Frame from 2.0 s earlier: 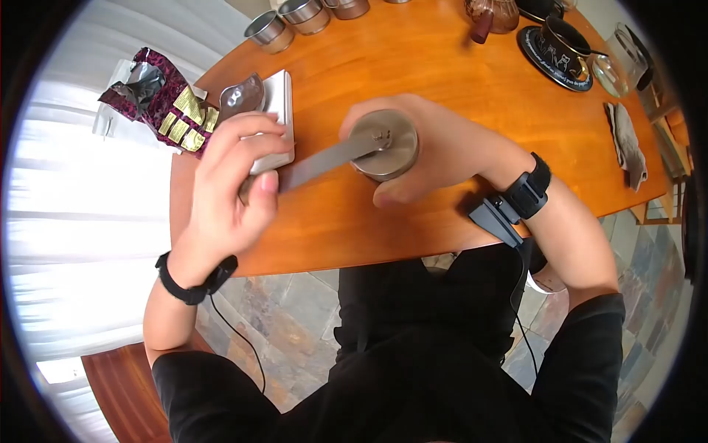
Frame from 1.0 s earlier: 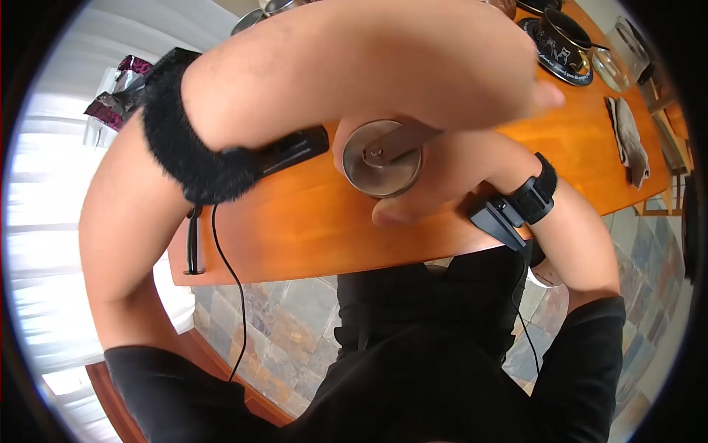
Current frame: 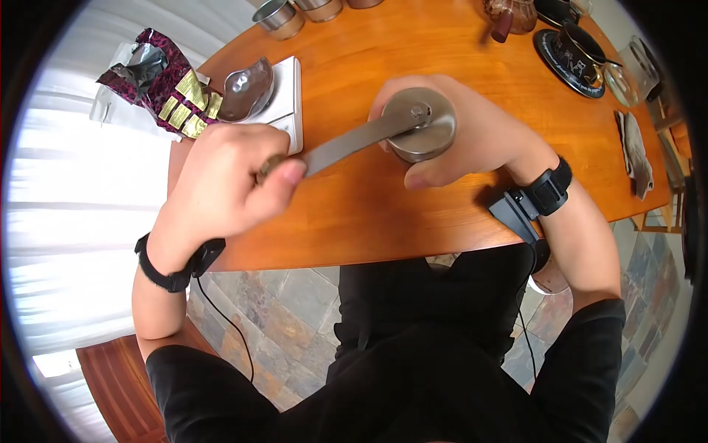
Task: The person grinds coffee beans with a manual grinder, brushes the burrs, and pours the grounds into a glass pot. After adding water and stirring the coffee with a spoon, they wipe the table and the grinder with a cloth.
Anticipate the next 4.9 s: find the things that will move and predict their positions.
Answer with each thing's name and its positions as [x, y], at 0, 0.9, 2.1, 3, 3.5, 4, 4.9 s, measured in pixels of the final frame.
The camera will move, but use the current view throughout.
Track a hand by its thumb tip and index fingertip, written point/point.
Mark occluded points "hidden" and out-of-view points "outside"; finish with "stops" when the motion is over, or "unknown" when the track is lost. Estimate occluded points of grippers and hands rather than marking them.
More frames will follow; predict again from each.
steel manual coffee grinder: [418, 126] [421, 140] [424, 131] [457, 158] [423, 138] [424, 132] [425, 145]
left hand: [296, 176]/[261, 175] [491, 19]/[426, 36] [319, 90]/[321, 105] [498, 177]/[517, 138] [454, 336]/[469, 331] [327, 220]/[400, 223] outside
right hand: [418, 185]/[386, 134] [415, 196]/[386, 148] [417, 182]/[394, 138] [424, 211]/[395, 155] [417, 199]/[383, 151] [421, 198]/[387, 143] [423, 204]/[392, 156]

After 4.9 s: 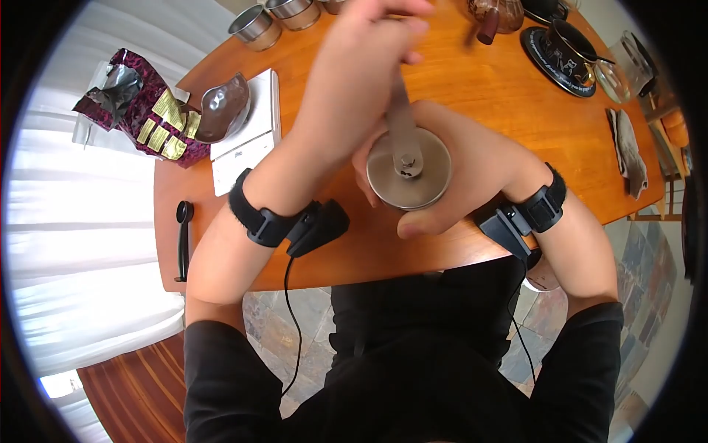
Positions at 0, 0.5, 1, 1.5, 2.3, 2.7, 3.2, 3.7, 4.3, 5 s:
steel manual coffee grinder: [408, 169] [569, 181] [399, 163] [392, 164] [400, 162] [403, 181] [478, 140] [397, 169] [392, 173] [396, 201]
left hand: [357, 7]/outside [490, 261]/[504, 261] [478, 368]/[513, 338] [389, 389]/[426, 336] [295, 40]/[326, 28] [396, 17]/[409, 8] [468, 188]/[497, 83] [455, 369]/[460, 336] [255, 186]/[272, 178] [472, 112]/[494, 63]
right hand: [407, 232]/[373, 182] [383, 250]/[353, 192] [398, 226]/[358, 172] [388, 215]/[353, 167] [397, 227]/[370, 179] [403, 237]/[367, 183] [406, 250]/[378, 211] [397, 233]/[359, 186] [393, 236]/[352, 175] [404, 265]/[363, 209]

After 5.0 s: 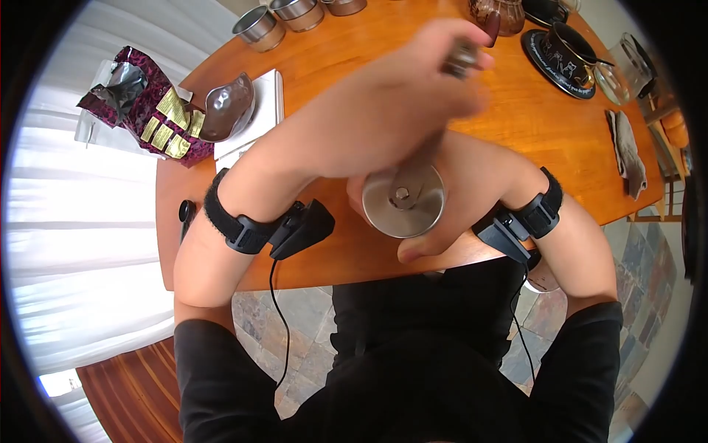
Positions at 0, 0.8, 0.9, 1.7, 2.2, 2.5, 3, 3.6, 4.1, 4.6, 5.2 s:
steel manual coffee grinder: [403, 198] [403, 173] [397, 172] [405, 182] [478, 141] [384, 161] [393, 178] [382, 159] [380, 162] [391, 175] [400, 159]
left hand: [476, 113]/[497, 66] [418, 379]/[399, 351] [406, 373]/[394, 345] [299, 43]/[317, 35] [478, 168]/[490, 108] [479, 297]/[523, 234] [370, 372]/[346, 339] [261, 184]/[233, 192] [323, 53]/[276, 84] [521, 85]/[454, 83] [318, 297]/[282, 279]
right hand: [409, 261]/[369, 207] [399, 230]/[359, 184] [394, 231]/[357, 183] [400, 245]/[367, 192] [425, 254]/[389, 231] [401, 245]/[365, 208] [387, 234]/[352, 186] [382, 215]/[356, 167] [380, 216]/[371, 176] [383, 206]/[368, 160] [390, 205]/[367, 172]

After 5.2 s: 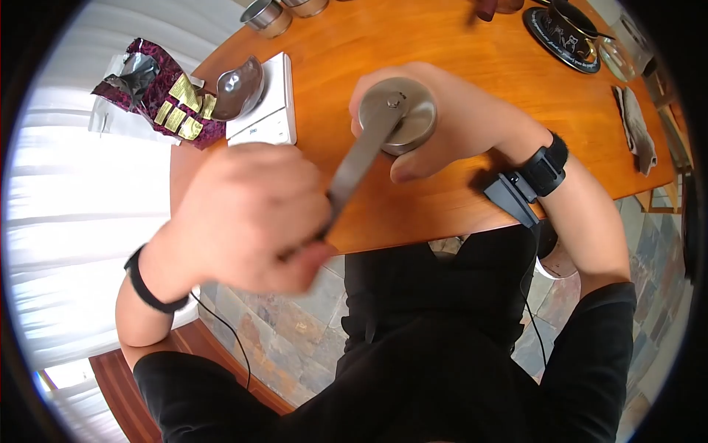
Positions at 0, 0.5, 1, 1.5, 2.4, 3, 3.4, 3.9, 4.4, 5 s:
steel manual coffee grinder: [397, 116] [395, 121] [396, 117] [397, 114] [400, 127] [399, 102] [401, 99] [403, 115] [406, 145] [396, 125]
left hand: [317, 251]/[282, 231] [339, 17]/[303, 48] [537, 53]/[476, 49] [324, 251]/[298, 234] [512, 24]/[444, 39] [434, 275]/[419, 244] [295, 178]/[279, 171] outside/[346, 3] [464, 12]/[483, 18] [459, 296]/[505, 254]
right hand: [392, 165]/[368, 132] [400, 177]/[372, 136] [397, 151]/[369, 116] [395, 163]/[368, 130] [407, 189]/[372, 156] [397, 152]/[370, 117] [393, 150]/[377, 113] [400, 167]/[379, 126] [407, 191]/[370, 142] [390, 179]/[356, 137]

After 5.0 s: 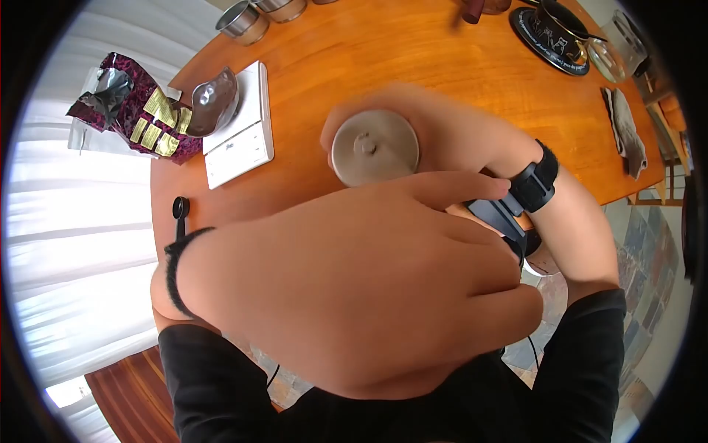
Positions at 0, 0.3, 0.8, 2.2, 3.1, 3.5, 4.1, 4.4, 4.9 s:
steel manual coffee grinder: [375, 150] [380, 124] [379, 128] [384, 143] [383, 140] [380, 183] [376, 135] [377, 135] [375, 159]
left hand: [444, 328]/[491, 286] [372, 302]/[369, 297] [260, 52]/[270, 29] [462, 335]/[475, 316] [296, 13]/[315, 13] [506, 164]/[503, 135] [396, 313]/[441, 321] [268, 232]/[314, 218] [307, 9]/[332, 3]
right hand: [370, 205]/[333, 160] [381, 179]/[349, 144] [382, 191]/[350, 144] [377, 204]/[349, 162] [379, 204]/[356, 157] [380, 198]/[357, 154] [371, 189]/[341, 150] [375, 189]/[351, 152] [379, 220]/[340, 170]

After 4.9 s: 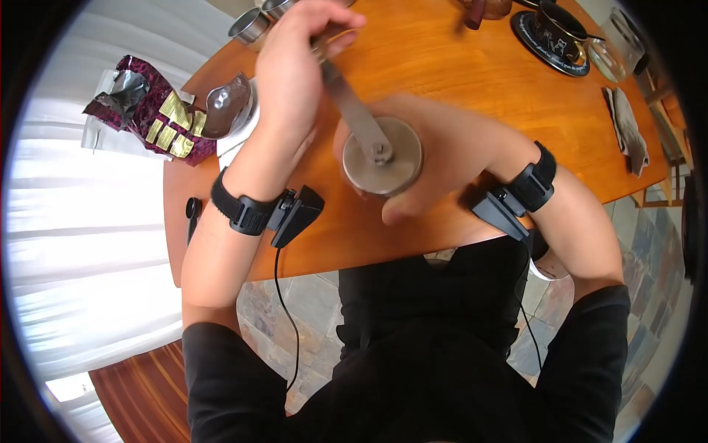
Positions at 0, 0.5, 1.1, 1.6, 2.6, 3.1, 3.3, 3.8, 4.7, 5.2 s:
steel manual coffee grinder: [382, 157] [553, 171] [383, 146] [377, 149] [382, 158] [382, 154] [381, 147] [392, 172] [384, 154] [384, 174]
left hand: [318, 19]/[340, 13] [506, 254]/[514, 230] [327, 260]/[363, 244] [274, 67]/[295, 49] [479, 320]/[510, 297] [270, 225]/[308, 195] [250, 154]/[266, 99] [374, 11]/[398, 2] [378, 323]/[434, 318] [272, 85]/[303, 46]
right hand: [386, 214]/[350, 167] [388, 221]/[359, 178] [386, 203]/[355, 163] [385, 209]/[355, 165] [385, 214]/[348, 170] [396, 210]/[345, 164] [393, 209]/[353, 163] [399, 227]/[344, 178] [402, 212]/[358, 173] [392, 231]/[354, 190]

